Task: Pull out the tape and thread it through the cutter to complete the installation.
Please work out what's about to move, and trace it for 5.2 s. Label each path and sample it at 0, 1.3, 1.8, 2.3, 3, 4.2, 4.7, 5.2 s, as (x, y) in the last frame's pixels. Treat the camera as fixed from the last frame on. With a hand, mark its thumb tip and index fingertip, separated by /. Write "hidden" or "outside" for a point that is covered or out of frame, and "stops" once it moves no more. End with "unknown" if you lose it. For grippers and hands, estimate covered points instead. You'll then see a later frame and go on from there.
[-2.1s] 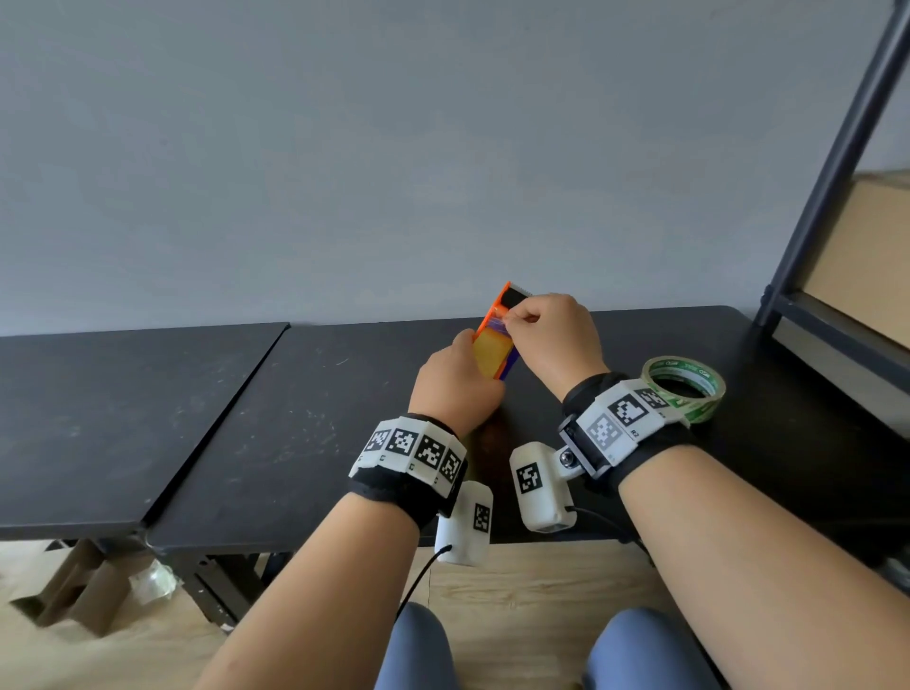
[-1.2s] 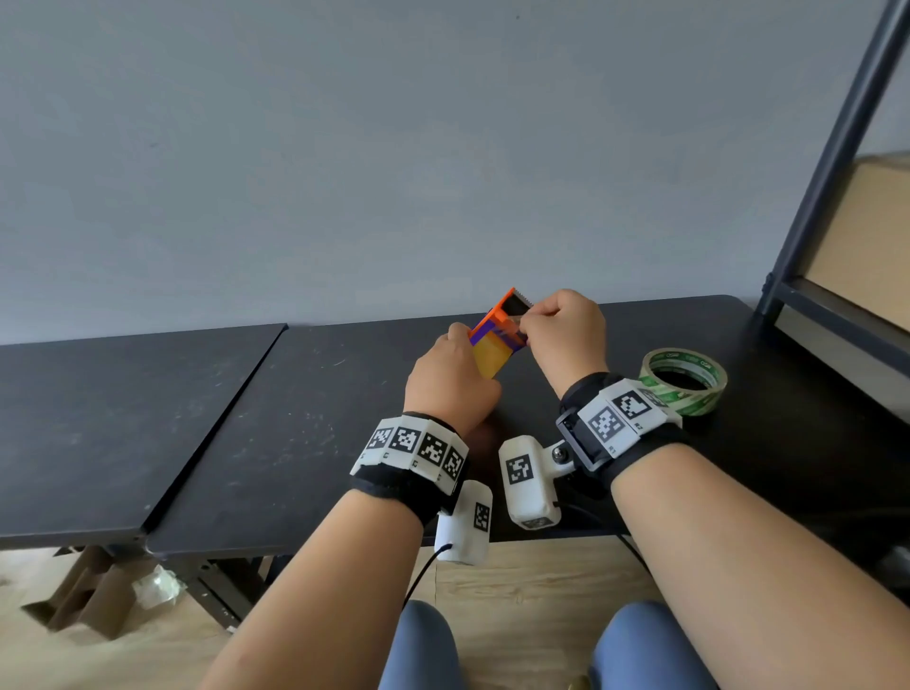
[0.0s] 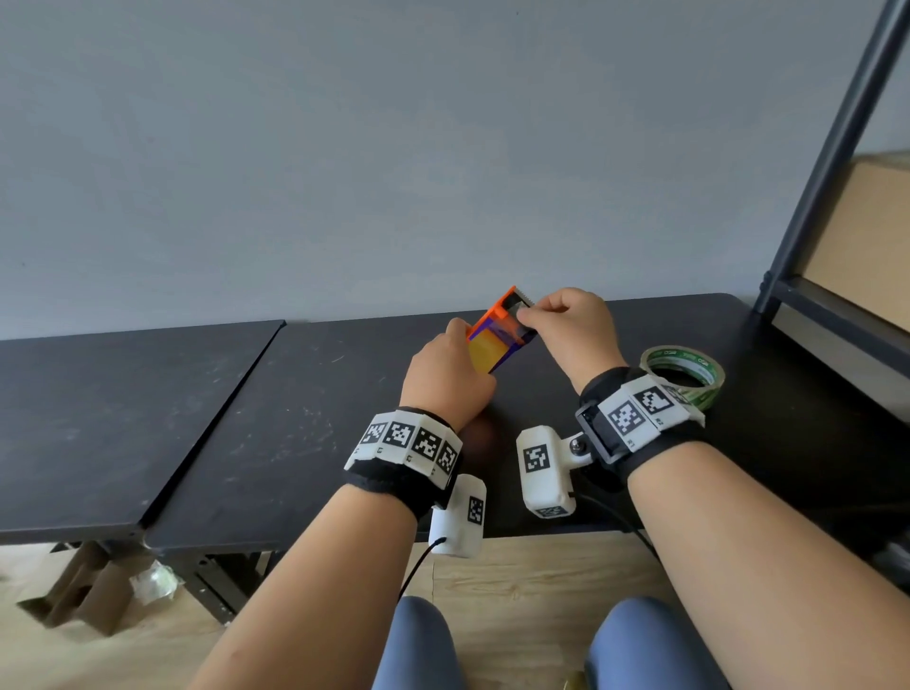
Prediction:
orange and blue tape dispenser with yellow tape: (493, 340) (493, 332) (487, 341) (482, 345) (474, 349) (504, 352) (515, 345) (505, 346)
left hand: (483, 372)/(476, 337) (477, 356)/(465, 320) (482, 351)/(460, 318) (488, 361)/(460, 319) (479, 365)/(461, 323) (486, 359)/(498, 299) (475, 336)/(493, 298) (471, 276)/(461, 295)
right hand: (524, 308)/(529, 318) (527, 289)/(529, 298) (544, 276)/(540, 286) (540, 286)/(539, 283) (529, 300)/(523, 304) (546, 382)/(516, 365) (543, 377)/(526, 358) (523, 360)/(533, 351)

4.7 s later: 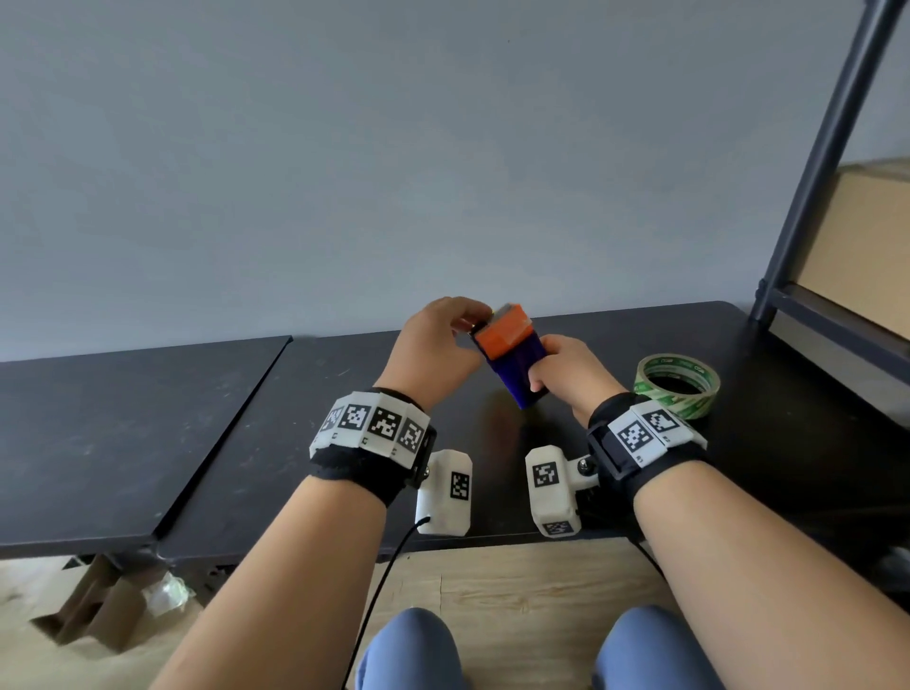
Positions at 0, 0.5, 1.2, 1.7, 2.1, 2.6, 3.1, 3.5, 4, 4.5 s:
orange and blue tape dispenser with yellow tape: (512, 356) (503, 358) (489, 360) (495, 357) (497, 357) (501, 357) (495, 355) (481, 355) (474, 358) (472, 358)
left hand: (473, 348)/(490, 311) (468, 291)/(459, 309) (427, 274)/(431, 283) (449, 296)/(457, 301) (458, 313)/(462, 298) (457, 313)/(461, 301) (454, 312)/(464, 322) (440, 351)/(451, 343) (430, 385)/(435, 356) (418, 400)/(434, 397)
right hand: (540, 387)/(524, 369) (520, 371)/(529, 362) (494, 333)/(518, 362) (493, 332)/(522, 358) (492, 329)/(520, 357) (493, 329)/(514, 358) (499, 333)/(515, 355) (487, 347)/(498, 355) (482, 357)/(491, 368) (488, 352)/(488, 350)

